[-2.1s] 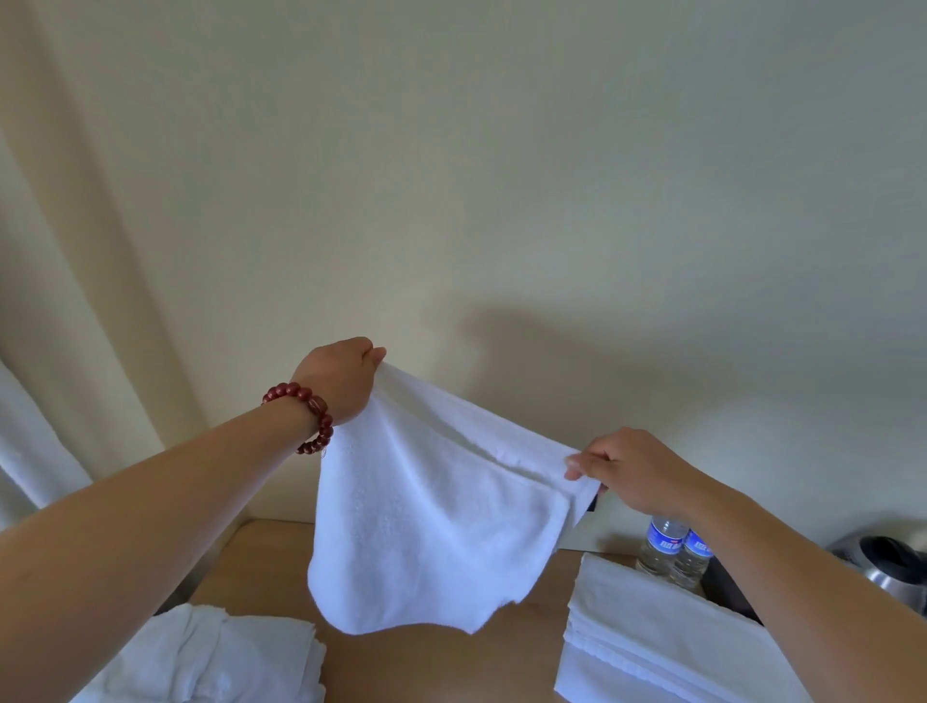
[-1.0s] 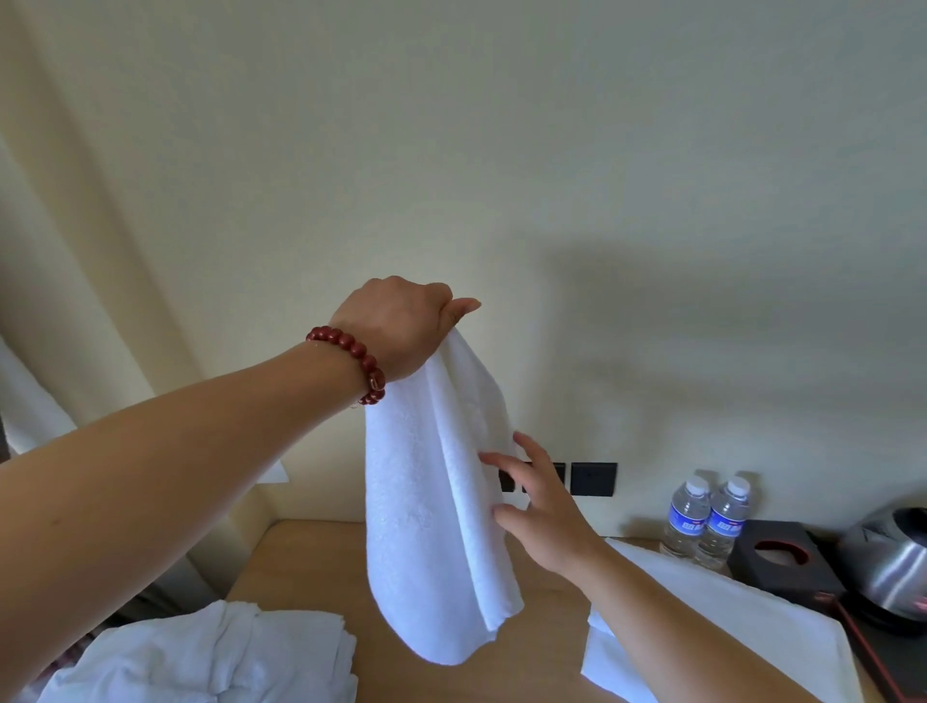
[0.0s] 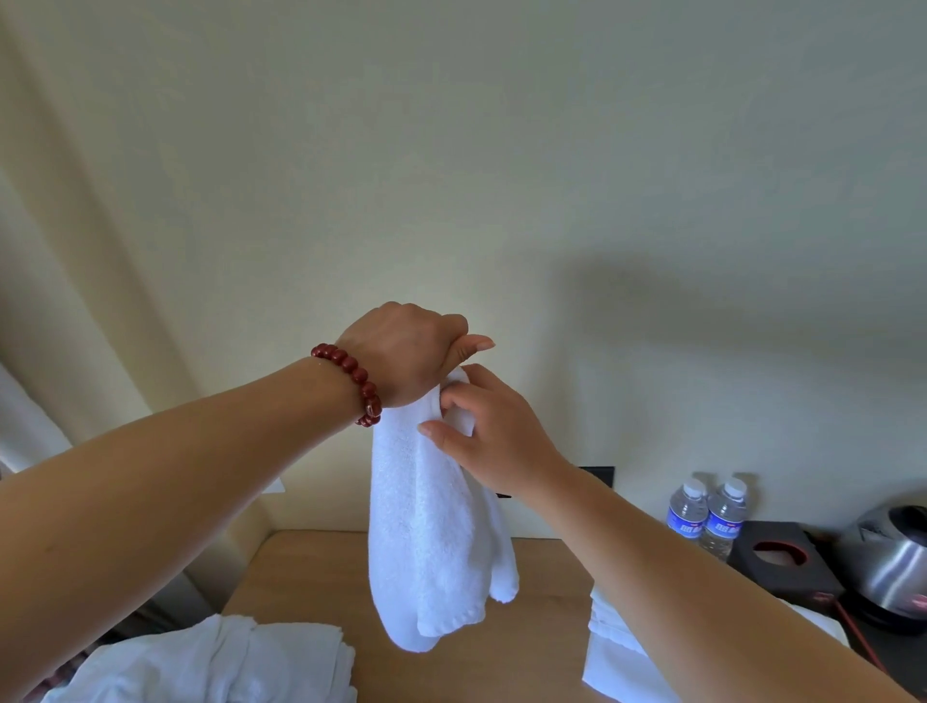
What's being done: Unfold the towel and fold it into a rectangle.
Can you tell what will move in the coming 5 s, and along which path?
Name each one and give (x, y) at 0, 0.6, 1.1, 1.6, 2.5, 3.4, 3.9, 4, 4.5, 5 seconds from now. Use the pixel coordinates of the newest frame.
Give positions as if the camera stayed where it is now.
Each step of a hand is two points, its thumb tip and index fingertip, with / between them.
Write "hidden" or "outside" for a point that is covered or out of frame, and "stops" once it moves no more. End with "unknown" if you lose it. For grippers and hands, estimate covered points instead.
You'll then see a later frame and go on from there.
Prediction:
white hand towel: (432, 515) (417, 515) (423, 510) (402, 500) (418, 502) (422, 500) (489, 471) (492, 472) (497, 550) (490, 452)
left hand: (483, 341)/(436, 354) (474, 339)/(424, 356) (420, 323)/(380, 348) (389, 321)/(351, 348) (377, 322)/(337, 350) (381, 329)/(343, 357) (397, 389)/(360, 381) (406, 386)/(365, 389) (407, 445)/(381, 450) (402, 401)/(395, 406)
right hand: (422, 425)/(441, 420) (428, 529)/(459, 532) (475, 531)/(502, 542) (496, 514)/(511, 524) (523, 499)/(552, 513) (552, 478)/(541, 435) (613, 364)/(609, 365) (621, 370)/(616, 371) (618, 445)/(614, 446) (601, 394)/(599, 408)

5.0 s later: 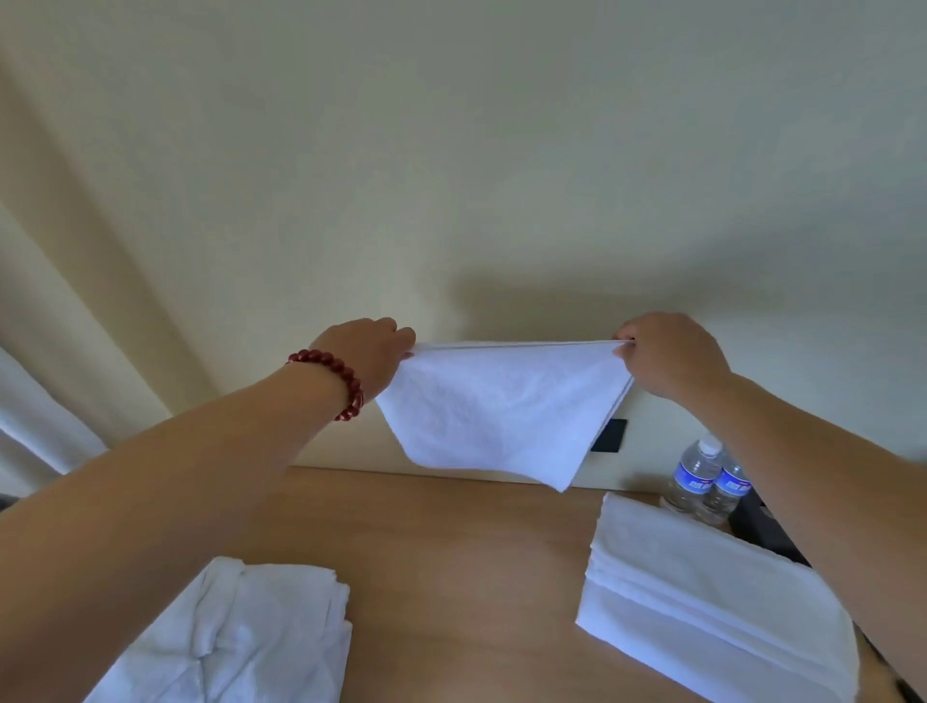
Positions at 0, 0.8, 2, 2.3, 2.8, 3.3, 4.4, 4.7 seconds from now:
white hand towel: (500, 406) (494, 629) (496, 676) (499, 700) outside (502, 669) stops
left hand: (401, 345)/(393, 349) outside outside outside outside (405, 682)/(385, 676) outside/(467, 682) outside/(452, 671)
right hand: (633, 345)/(628, 361) outside outside outside outside (608, 689)/(596, 686) outside/(540, 677) outside/(559, 671)

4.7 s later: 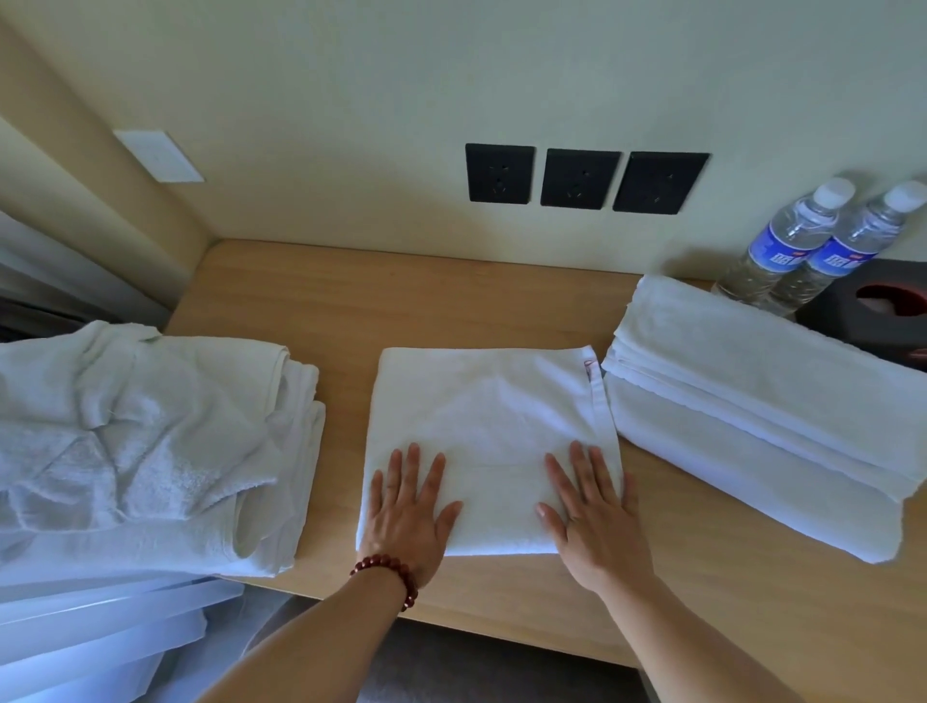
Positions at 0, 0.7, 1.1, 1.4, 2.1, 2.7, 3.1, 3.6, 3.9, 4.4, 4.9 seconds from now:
white hand towel: (490, 449) (494, 455) (493, 462) (472, 443) (468, 441) (467, 479) stops
left hand: (452, 501)/(434, 451) (436, 376)/(425, 331) (435, 375)/(421, 365) (419, 351)/(412, 343) (364, 393)/(376, 384) (345, 538)/(370, 519) (347, 538)/(373, 516) (384, 533)/(395, 510) (441, 459)/(428, 427) (444, 472)/(423, 426) (401, 457)/(351, 435)
right hand: (544, 503)/(556, 457) (558, 382)/(546, 342) (544, 396)/(554, 375) (533, 377)/(532, 356) (568, 380)/(558, 366) (597, 528)/(579, 516) (578, 539)/(571, 519) (515, 494)/(524, 473) (451, 483)/(462, 446) (510, 481)/(530, 436) (545, 476)/(574, 430)

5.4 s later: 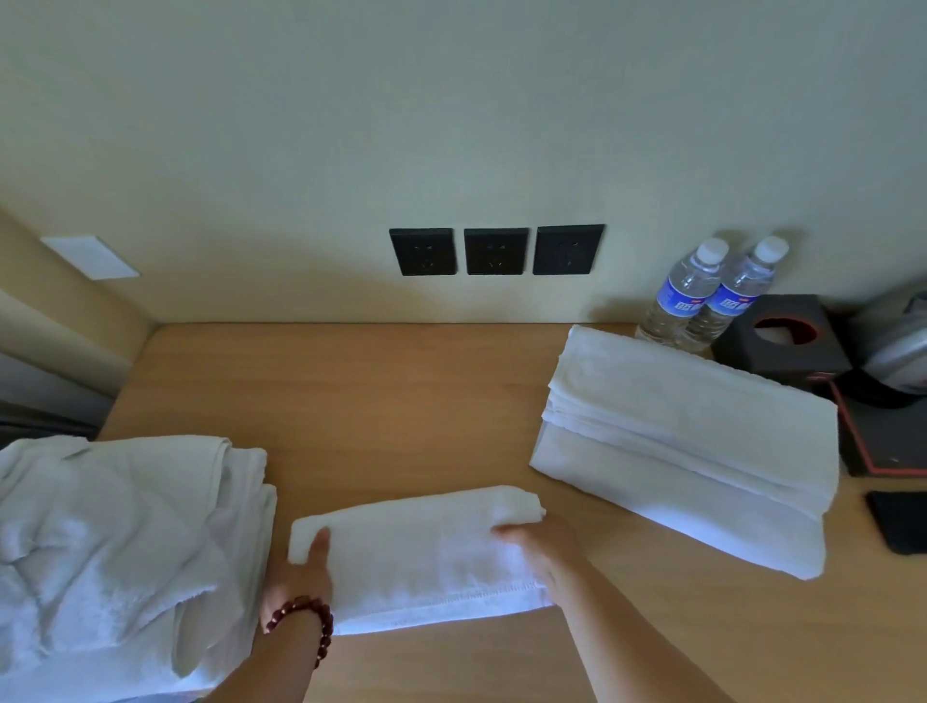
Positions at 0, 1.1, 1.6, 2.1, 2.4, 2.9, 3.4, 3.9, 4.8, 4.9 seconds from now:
white hand towel: (423, 558) (526, 366) (714, 364) (729, 390) (698, 394) (693, 392) (708, 407) stops
left hand: (322, 526)/(280, 557) (407, 289)/(370, 311) (599, 274)/(549, 287) (618, 312)/(576, 332) (593, 331)/(550, 344) (584, 326)/(537, 330) (675, 381)/(657, 337) (665, 391)/(656, 343) (482, 409)/(474, 374) (391, 419)/(384, 380)
right hand: (489, 530)/(513, 526) (637, 367)/(655, 368) (836, 392)/(841, 391) (856, 408)/(859, 421) (874, 439)/(868, 432) (747, 405)/(767, 374) (702, 389)/(718, 357) (688, 408)/(715, 376) (587, 372)/(589, 378) (508, 381)/(507, 396)

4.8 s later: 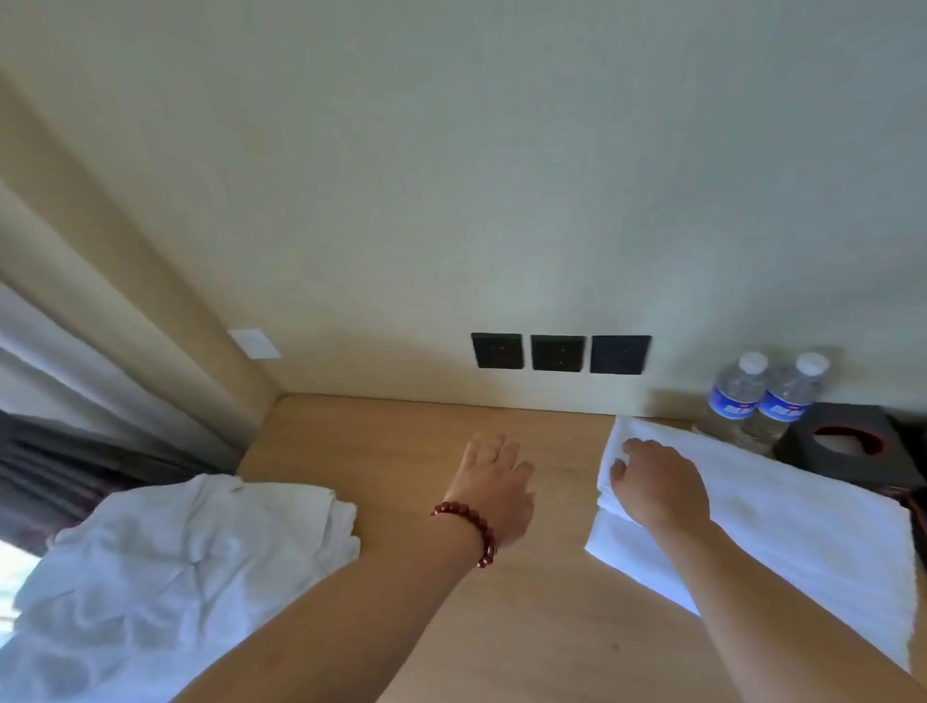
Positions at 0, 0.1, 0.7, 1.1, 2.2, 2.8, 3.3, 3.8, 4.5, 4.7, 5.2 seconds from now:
white hand towel: (159, 565) (159, 565) outside outside (96, 548) (364, 441) (426, 410) (340, 413) (423, 399) (429, 413) (382, 414)
left hand: (529, 489)/(524, 458) (454, 491)/(450, 457) (84, 571)/(62, 539) (76, 617)/(50, 561) (270, 365)/(247, 386) (329, 281)/(334, 293) (440, 246)/(418, 213) (366, 201)/(374, 238) (457, 211)/(436, 153) (470, 160)/(445, 167) (330, 41)/(345, 103)
right hand: (623, 463)/(627, 469) (552, 466)/(551, 479) (108, 573)/(142, 567) (114, 596)/(109, 572) (285, 294)/(278, 311) (422, 237)/(486, 244) (394, 174)/(449, 173) (407, 235)/(419, 203) (458, 134)/(434, 150) (437, 128)/(450, 143) (435, 170)/(459, 188)

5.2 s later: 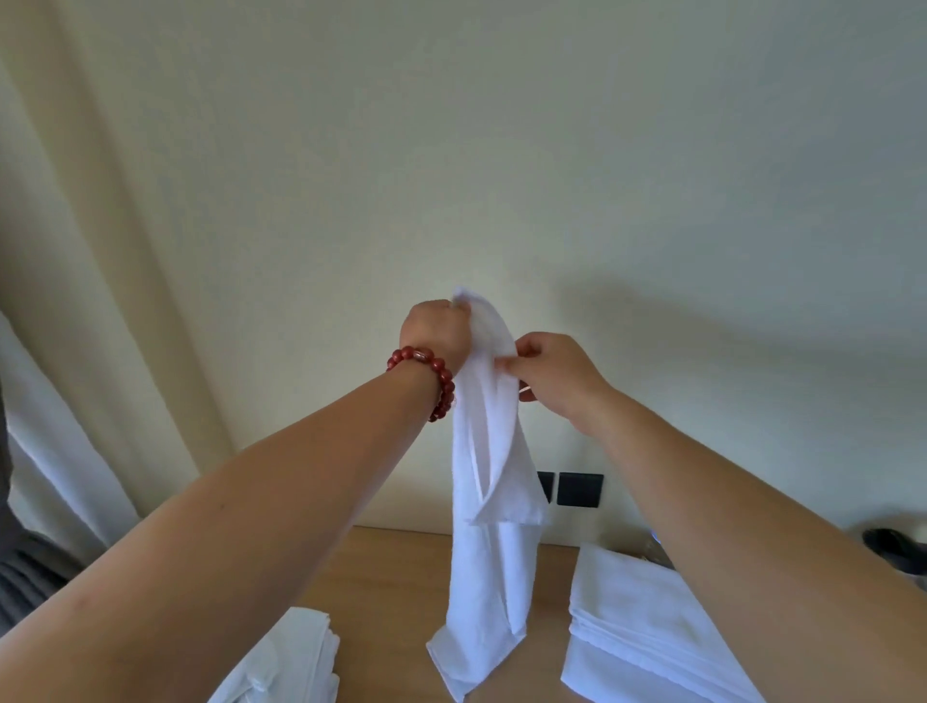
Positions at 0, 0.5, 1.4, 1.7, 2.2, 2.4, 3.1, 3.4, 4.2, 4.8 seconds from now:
white hand towel: (492, 500) (452, 473) (505, 448) (516, 436) (500, 441) (491, 423) (473, 401) (479, 466) outside (466, 646)
left hand: (456, 301)/(463, 332) (408, 245)/(411, 287) (351, 275)/(348, 312) (379, 299)/(371, 318) (390, 301)/(382, 304) (385, 276)/(383, 280) (373, 311)/(367, 325) (379, 396)/(379, 411) outside (380, 592)/(381, 613)
right hand: (503, 366)/(512, 375) (499, 427)/(509, 436) (605, 279)/(595, 284) (625, 280)/(626, 281) (588, 289)/(594, 292) (580, 284)/(580, 284) (580, 316)/(581, 319) (583, 426)/(587, 434) outside (545, 585)/(536, 587)

